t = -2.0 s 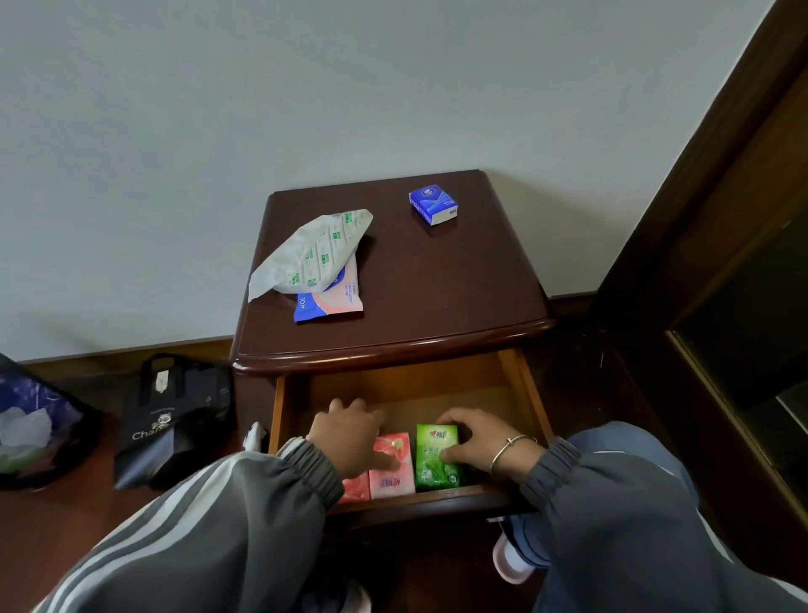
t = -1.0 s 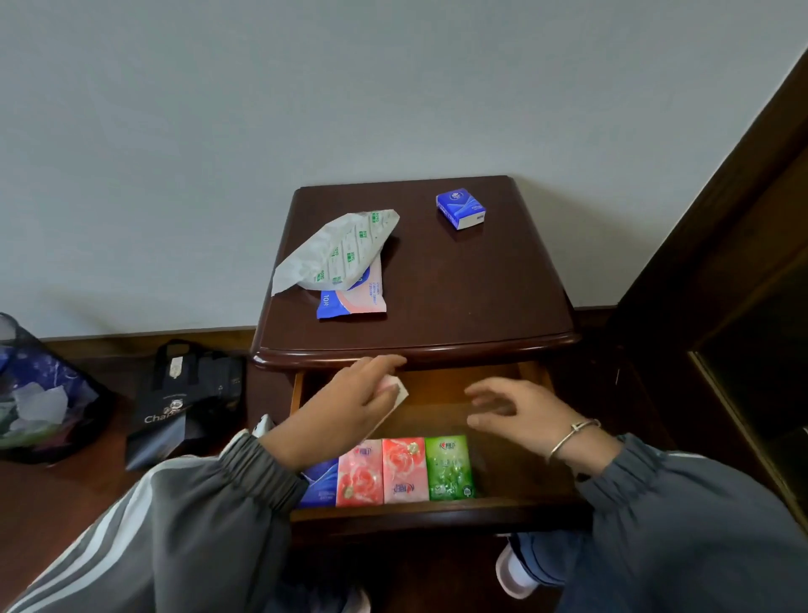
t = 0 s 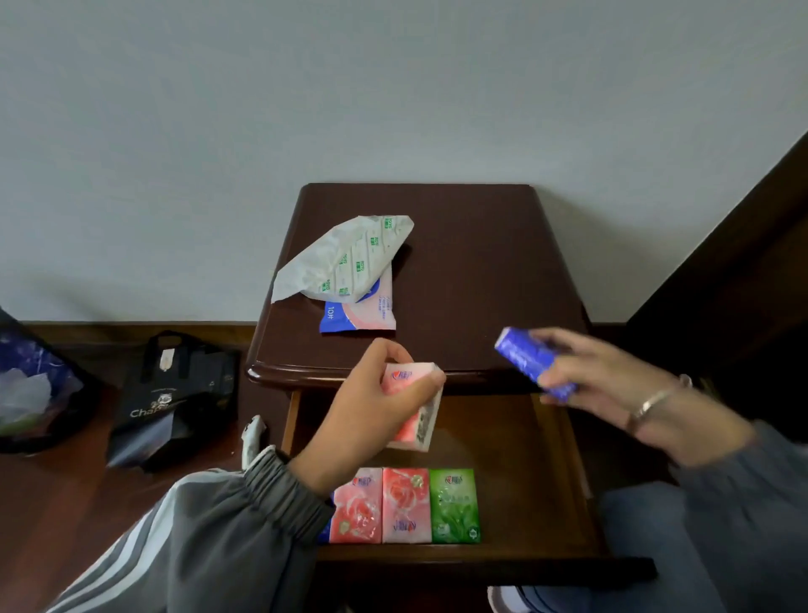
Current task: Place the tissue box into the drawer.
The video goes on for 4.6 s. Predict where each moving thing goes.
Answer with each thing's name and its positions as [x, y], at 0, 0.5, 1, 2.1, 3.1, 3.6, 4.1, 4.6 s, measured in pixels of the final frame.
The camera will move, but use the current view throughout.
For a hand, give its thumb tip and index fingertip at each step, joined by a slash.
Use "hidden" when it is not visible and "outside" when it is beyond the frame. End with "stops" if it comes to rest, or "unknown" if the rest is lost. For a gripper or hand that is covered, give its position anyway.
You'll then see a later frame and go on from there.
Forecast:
pink pocket tissue pack: [412, 406] [394, 461] [393, 486] [521, 465] [504, 506] stops
blue pocket tissue pack: [535, 363] [496, 491] [501, 506] [501, 510] hidden hidden hidden hidden
pink and blue wet wipes pack: [360, 305] [360, 305] [360, 305] [360, 305] [360, 305] [360, 305] [360, 305] [341, 282]
white and green soft tissue pack: [347, 259] [347, 259] [347, 259] [347, 259] [347, 259] [349, 254] [331, 216] [199, 264]
left hand: [439, 372]/[415, 369] [383, 419]/[398, 422] [390, 441]/[398, 442] [369, 439]/[360, 404] [305, 433]/[288, 398] [361, 304]/[346, 278] [292, 243]/[286, 256] [130, 318]/[134, 320]
right hand: [540, 382]/[515, 344] [479, 490]/[509, 465] [498, 503]/[484, 473] [524, 466]/[538, 461] [501, 420]/[501, 387] [470, 336]/[486, 301] [472, 336]/[488, 304] [338, 296]/[380, 289]

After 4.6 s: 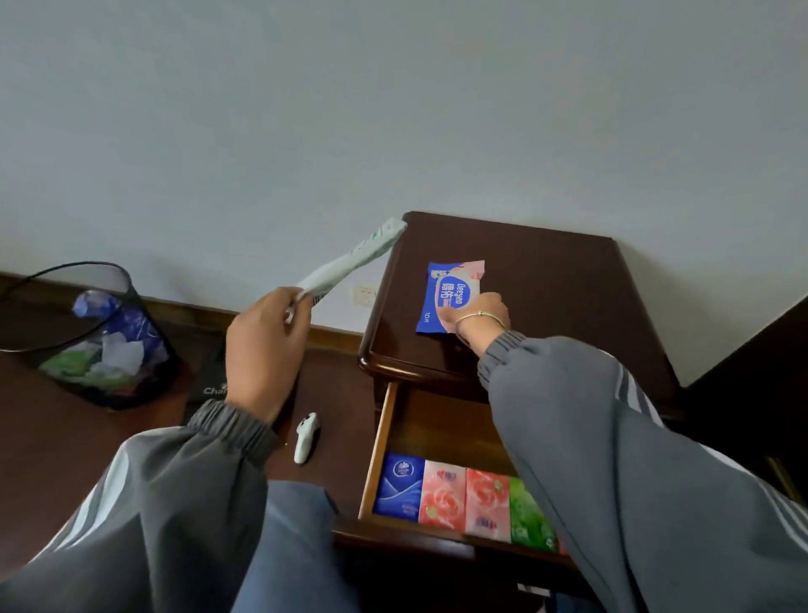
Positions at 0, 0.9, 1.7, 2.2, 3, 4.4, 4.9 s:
pink and blue wet wipes pack: [451, 296] [496, 450] [447, 438] [421, 439] stops
white and green soft tissue pack: [347, 263] [362, 312] [410, 315] [555, 456] [492, 437] [473, 435] [491, 435]
wooden nightstand drawer: [480, 480] [480, 480] [480, 480] [480, 480] [480, 480] [480, 480] [506, 483]
left hand: [303, 296]/[300, 298] [311, 340]/[312, 341] [353, 349]/[351, 344] [471, 479]/[472, 454] [387, 450]/[373, 431] [385, 450]/[376, 447] [413, 469]/[394, 418]
right hand: [437, 309]/[472, 309] [530, 437]/[524, 439] [482, 464]/[481, 425] [594, 423]/[564, 428] [530, 440]/[535, 442] [430, 455]/[428, 423] [524, 590]/[500, 482]

